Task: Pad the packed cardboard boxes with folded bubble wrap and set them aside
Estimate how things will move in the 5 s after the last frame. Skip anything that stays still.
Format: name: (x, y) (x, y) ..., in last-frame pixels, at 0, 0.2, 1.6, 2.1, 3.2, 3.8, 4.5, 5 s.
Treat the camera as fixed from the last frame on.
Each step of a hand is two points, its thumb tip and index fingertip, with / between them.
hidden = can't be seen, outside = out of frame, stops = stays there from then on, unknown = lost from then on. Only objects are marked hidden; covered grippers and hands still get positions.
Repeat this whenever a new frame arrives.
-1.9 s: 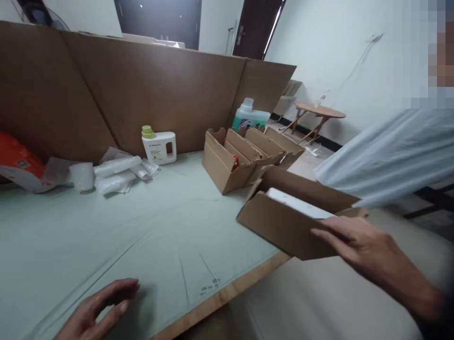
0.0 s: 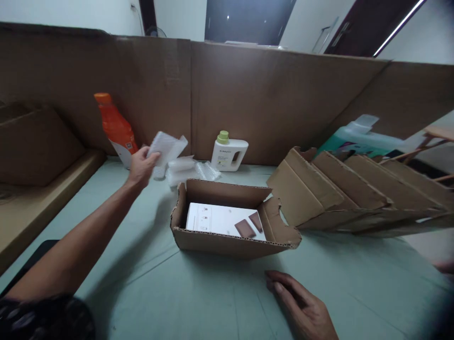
cardboard box with white carton inside: (228, 223) (228, 223) (228, 223) (197, 208) (194, 214) stops
bubble wrap sheet: (166, 148) hidden (199, 333) (184, 287) outside (180, 331) (185, 309) (188, 285)
right hand: (273, 282)/(266, 276) (231, 306)/(223, 299) (250, 287)/(255, 262) (232, 244)/(233, 227) outside outside outside/(194, 328) (196, 305)/(192, 291)

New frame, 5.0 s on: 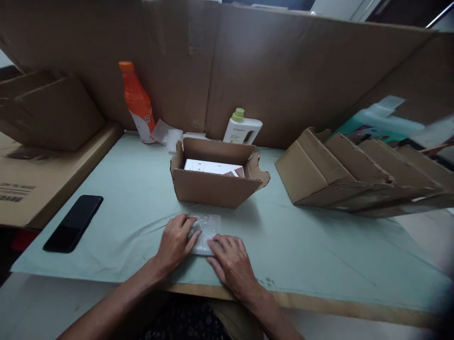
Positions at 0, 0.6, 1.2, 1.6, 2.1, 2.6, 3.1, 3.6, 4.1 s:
cardboard box with white carton inside: (216, 176) (216, 176) (217, 171) (214, 171) (219, 174) (246, 176) (211, 191) (123, 163) (60, 106)
bubble wrap sheet: (205, 234) (212, 246) (212, 153) (216, 155) (221, 155) (245, 156) (212, 171) (143, 143) (51, 79)
left hand: (196, 230)/(197, 225) (206, 250)/(206, 245) (186, 179)/(195, 173) (182, 179)/(191, 164) (199, 185)/(190, 169) (203, 193)/(196, 174) (182, 221)/(169, 177) (119, 194)/(82, 156) (81, 132)/(14, 111)
right hand: (211, 249)/(207, 240) (221, 255)/(216, 248) (225, 154)/(226, 157) (240, 157)/(238, 149) (240, 190)/(238, 177) (254, 200)/(250, 194) (234, 206)/(231, 191) (176, 167)/(180, 156) (161, 173)/(164, 167)

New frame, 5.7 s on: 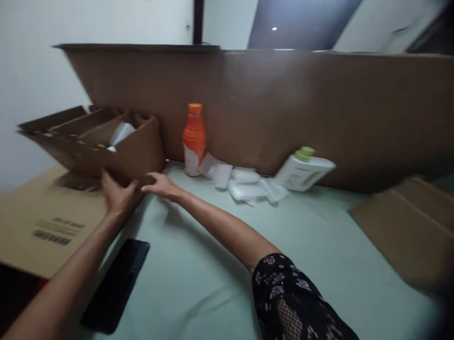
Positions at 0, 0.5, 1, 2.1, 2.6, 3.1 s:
cardboard box with red snack bags: (404, 231) (404, 231) (413, 238) (319, 276) (332, 290) (358, 286)
bubble wrap sheet: (273, 191) (273, 191) (273, 191) (273, 191) (341, 245) outside
right hand: (140, 190)/(141, 175) (333, 292)/(322, 275) outside (433, 339)/(401, 316) unknown

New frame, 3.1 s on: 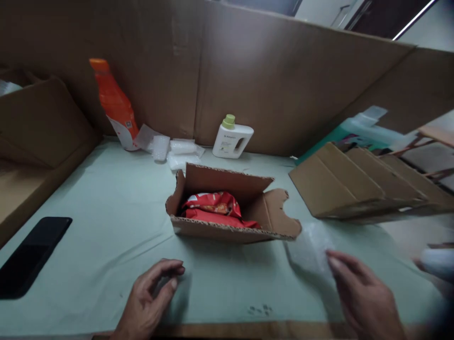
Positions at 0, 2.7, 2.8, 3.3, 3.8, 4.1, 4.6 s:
bubble wrap sheet: (309, 249) (205, 275) stops
bubble wrap sheet: (183, 161) hidden (138, 151) (181, 267) (177, 289) (207, 289) (203, 290)
bubble wrap sheet: hidden hidden (146, 153) (130, 273) (139, 258) (133, 240) (141, 197)

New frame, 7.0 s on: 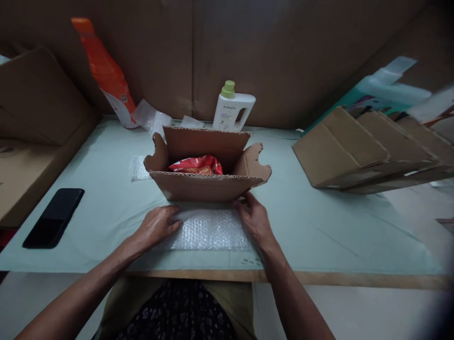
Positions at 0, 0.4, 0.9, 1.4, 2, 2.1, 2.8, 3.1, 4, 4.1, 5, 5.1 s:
bubble wrap sheet: (206, 231) (201, 230) (199, 230) (197, 233) (198, 264) (197, 260) (200, 246) (198, 243) (197, 242) (226, 210) (232, 160) (233, 160)
bubble wrap sheet: (206, 230) (201, 229) (199, 229) (197, 232) (198, 263) (198, 259) (200, 245) (198, 243) (197, 242) (226, 210) (232, 160) (233, 160)
left hand: (176, 220)/(178, 215) (176, 228)/(182, 228) (171, 221)/(178, 214) (158, 231)/(165, 232) (188, 233)/(200, 229) (172, 253)/(194, 237) (182, 267)/(185, 243) (188, 257)/(197, 246) (191, 253)/(190, 234) (186, 246)/(179, 212) (164, 184)/(167, 161) (161, 187)/(149, 158)
right hand: (239, 203)/(237, 195) (210, 239)/(200, 229) (220, 221)/(216, 212) (233, 246)/(223, 245) (191, 320)/(187, 321) (193, 314)/(188, 313) (206, 283)/(195, 272) (213, 263)/(204, 250) (217, 255)/(210, 231) (247, 229)/(240, 207) (235, 153)/(239, 154) (265, 149)/(264, 149)

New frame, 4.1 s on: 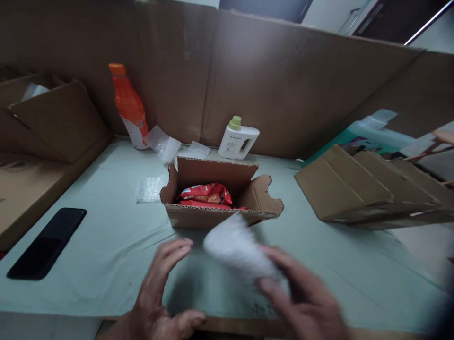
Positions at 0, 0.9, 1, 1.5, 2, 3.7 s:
cardboard box with red snack bags: (216, 196) (216, 196) (216, 196) (232, 197) (215, 187) hidden
bubble wrap sheet: (240, 251) (241, 192) (242, 193) (253, 195) (235, 184) hidden
bubble wrap sheet: (240, 251) (241, 192) (242, 193) (253, 195) (235, 184) hidden
left hand: (197, 294)/(191, 250) (174, 216)/(183, 197) (170, 218)/(164, 191) (191, 220)/(184, 201) (166, 219)/(160, 199) unknown
right hand: (263, 275)/(254, 248) (243, 186)/(247, 186) (274, 187)/(272, 185) (247, 219)/(248, 225) (234, 217)/(238, 220) outside/(6, 152)

